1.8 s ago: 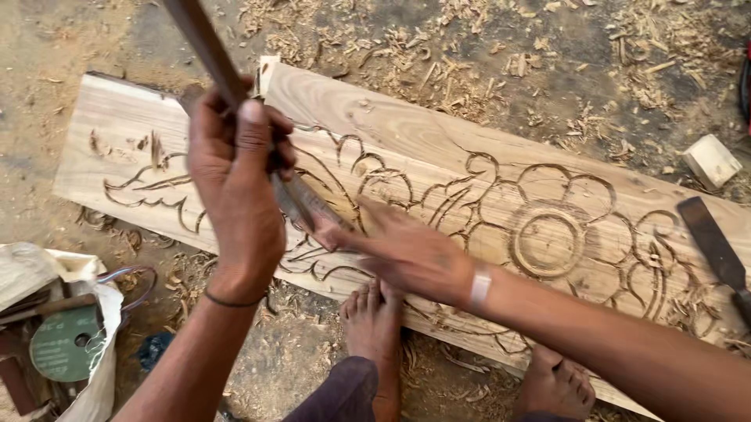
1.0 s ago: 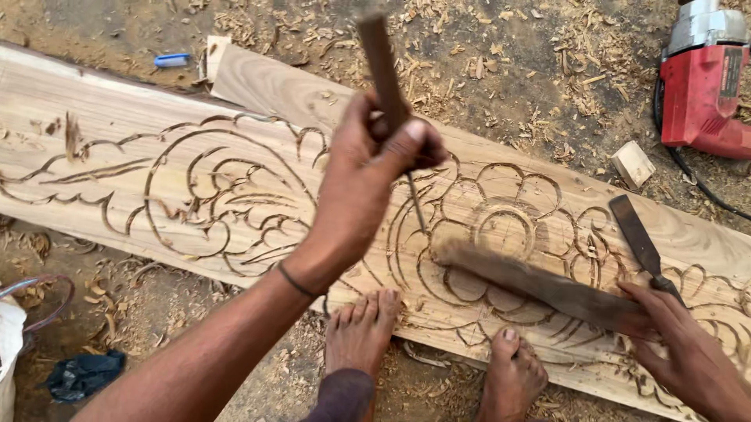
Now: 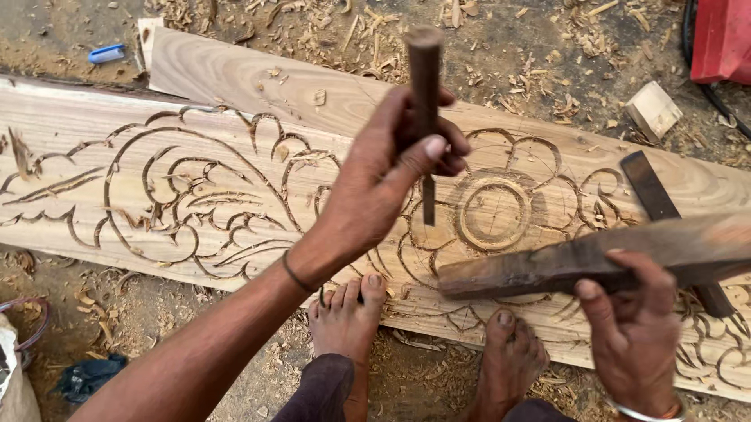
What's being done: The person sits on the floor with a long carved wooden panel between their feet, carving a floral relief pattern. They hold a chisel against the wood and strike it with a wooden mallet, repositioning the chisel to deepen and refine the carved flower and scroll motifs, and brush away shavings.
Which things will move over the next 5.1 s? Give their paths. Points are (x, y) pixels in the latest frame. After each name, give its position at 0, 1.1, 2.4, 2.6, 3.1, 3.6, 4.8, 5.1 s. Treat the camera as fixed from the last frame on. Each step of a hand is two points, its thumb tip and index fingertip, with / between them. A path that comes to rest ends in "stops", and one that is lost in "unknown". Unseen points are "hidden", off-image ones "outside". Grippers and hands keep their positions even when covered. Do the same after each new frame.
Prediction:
narrow chisel with dark wooden handle: (426, 131) (554, 140) (564, 174) (560, 166) (550, 146) (529, 124) (560, 137) (579, 181)
dark wooden block mallet: (604, 258) (572, 289) (697, 165) (702, 278) (713, 255) (675, 116) (711, 255) (709, 176)
left hand: (438, 141)/(446, 103) (629, 138)/(603, 144) (631, 187)/(617, 178) (629, 177)/(607, 180) (610, 150)/(594, 155) (584, 121)/(574, 123) (621, 139)/(615, 145) (645, 195)/(622, 193)
right hand: (588, 284)/(623, 259) (561, 309)/(581, 267) (667, 206)/(669, 205) (667, 202)/(664, 203) (660, 202)/(659, 198) (647, 184)/(659, 167) (626, 253)/(639, 245) (672, 221)/(671, 225)

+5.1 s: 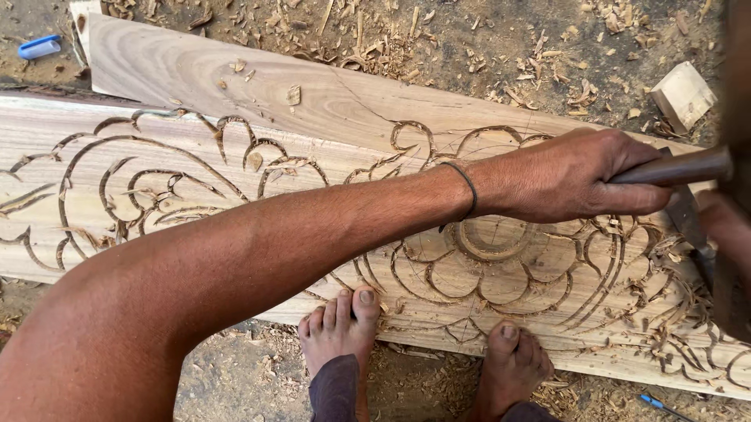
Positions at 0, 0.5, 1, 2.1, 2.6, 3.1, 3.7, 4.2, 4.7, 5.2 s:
narrow chisel with dark wooden handle: (593, 182) (589, 165) (541, 117) (507, 102) (483, 95) (451, 96) (422, 124) (430, 92) (432, 101) (414, 106)
dark wooden block mallet: (737, 164) (732, 266) (720, 72) outside outside outside outside outside outside outside
left hand: (671, 205)/(642, 195) (656, 182)/(634, 179) (619, 112)/(606, 112) (562, 67)/(552, 72) (529, 53)/(523, 68) (488, 49)/(496, 64) (451, 62)/(453, 91) (464, 36)/(467, 71) (463, 49)/(471, 70) (440, 53)/(445, 82)
right hand: (691, 214)/(689, 217) (612, 264)/(623, 264) (508, 337)/(519, 334) (512, 334)/(519, 323) (516, 332)/(518, 326) (516, 325)/(523, 331) (517, 323)/(522, 322) (519, 328)/(522, 327) (546, 113)/(544, 79) (537, 53)/(537, 0)

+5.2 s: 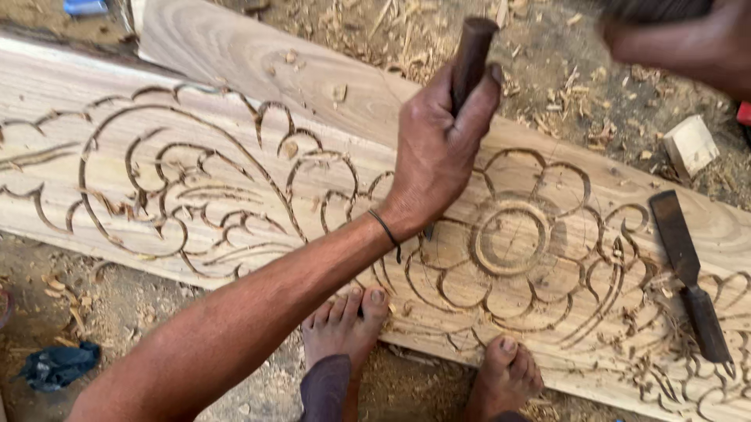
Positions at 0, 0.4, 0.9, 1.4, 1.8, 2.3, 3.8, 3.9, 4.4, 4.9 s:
narrow chisel with dark wooden handle: (456, 123) (430, 125) (396, 141) (400, 151) (395, 146) (404, 151) (419, 132) (420, 135) hidden hidden
dark wooden block mallet: (657, 12) (516, 20) (481, 23) (474, 29) (552, 29) hidden (595, 125) (594, 116) (589, 110) (533, 137)
left hand: (493, 77)/(488, 104) (458, 82)/(459, 109) (415, 87)/(421, 116) (422, 90)/(426, 120) (406, 82)/(409, 117) (425, 98)/(422, 130) (442, 81)/(430, 121) (446, 94)/(434, 133) (470, 189)/(467, 193) (426, 226)/(438, 231)
right hand: (572, 91)/(580, 43) (574, 67)/(578, 4) (549, 75)/(561, 10) (545, 82)/outside (557, 85)/(557, 19) unknown

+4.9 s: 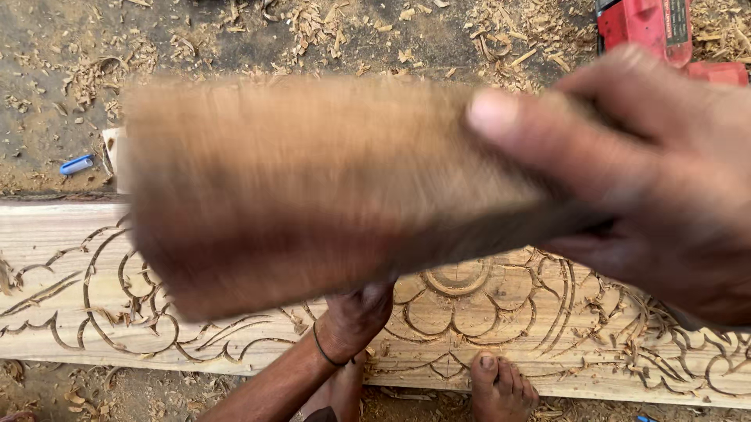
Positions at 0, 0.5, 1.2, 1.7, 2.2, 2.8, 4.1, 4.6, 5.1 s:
narrow chisel with dark wooden handle: hidden hidden (313, 191) (331, 158) (508, 41) (317, 96) (325, 159) (335, 157) (353, 133)
dark wooden block mallet: (381, 188) (458, 189) (531, 100) (545, 110) (620, 190) (587, 215) (337, 53) (340, 51) (344, 33)
left hand: (384, 266)/(392, 268) (376, 225)/(373, 235) (342, 150)/(349, 166) (361, 146)/(368, 150) (593, 2)/outside (324, 56)/(326, 50) (310, 134)/(297, 119) (319, 122)/(316, 115) (351, 101)/(348, 94)
right hand: (515, 229)/(427, 174) (539, 222)/(481, 162) (533, 188)/(555, 56) (538, 192)/(576, 74) (581, 227)/(616, 180) (562, 242)/(591, 207) (511, 363)/(521, 363) (510, 365)/(516, 367) (509, 366)/(511, 369)

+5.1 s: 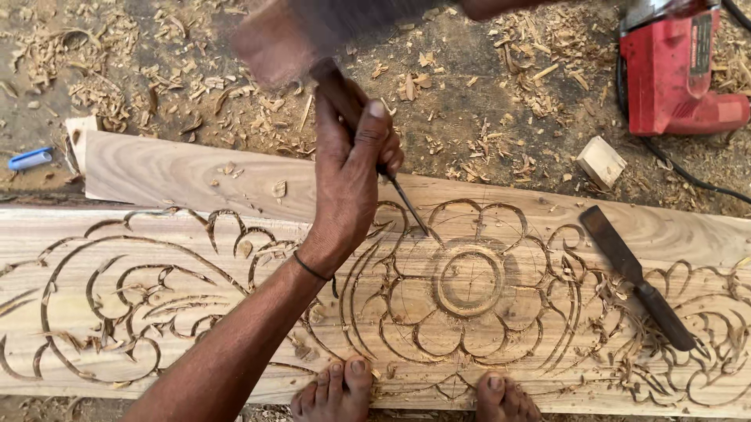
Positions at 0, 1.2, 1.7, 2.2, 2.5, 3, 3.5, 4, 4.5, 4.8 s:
narrow chisel with dark wooden handle: (370, 143) (423, 181) (405, 165) (445, 54) (535, 72) (507, 154) (560, 213) (544, 190) (504, 145) (502, 135)
dark wooden block mallet: (340, 21) (440, 101) (611, 142) (545, 263) (527, 268) (551, 263) (640, 328) (640, 159) (613, 108) (609, 94)
left hand: (373, 108)/(365, 99) (454, 185)/(447, 169) (452, 135)/(439, 142) (494, 57)/(477, 30) outside/(597, 60) (571, 109)/(516, 147) (631, 227)/(585, 235) (595, 196)/(572, 206) (562, 137)/(548, 152) (557, 119)/(541, 134)
right hand: (492, 371)/(495, 375) (476, 365)/(481, 372) (615, 252)/(694, 135) (523, 299)/(554, 234) (508, 289)/(534, 233) (528, 289)/(560, 244) (641, 254)/(632, 271) (618, 242)/(612, 250) (574, 248)/(579, 245) (559, 257)/(567, 248)

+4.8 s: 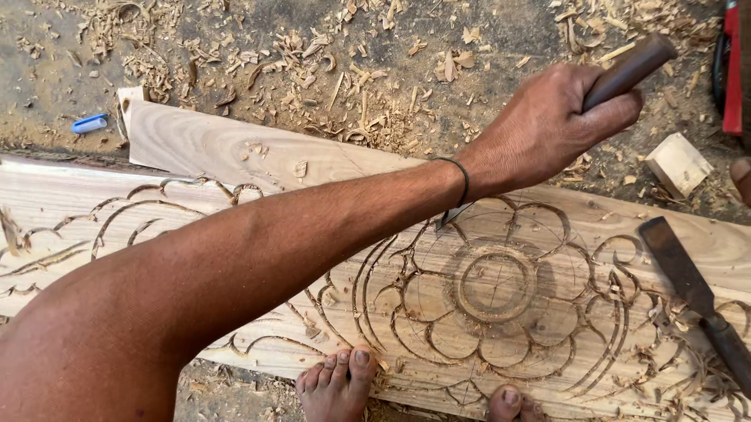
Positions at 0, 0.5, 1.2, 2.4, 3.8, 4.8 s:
narrow chisel with dark wooden handle: (557, 123) (533, 112) (511, 107) (494, 49) (640, 7) (676, 315)
dark wooden block mallet: (708, 80) (703, 50) (680, 41) (607, 196) (571, 227) outside
left hand: (629, 106)/(607, 124) (593, 87)/(582, 94) (566, 70)/(557, 94) (577, 0)/(550, 34) outside/(698, 5) outside/(699, 341)
right hand: (615, 269)/(627, 259) (605, 269)/(624, 249) (577, 290)/(604, 260) (576, 222)/(616, 165) (538, 253)/(603, 209) outside

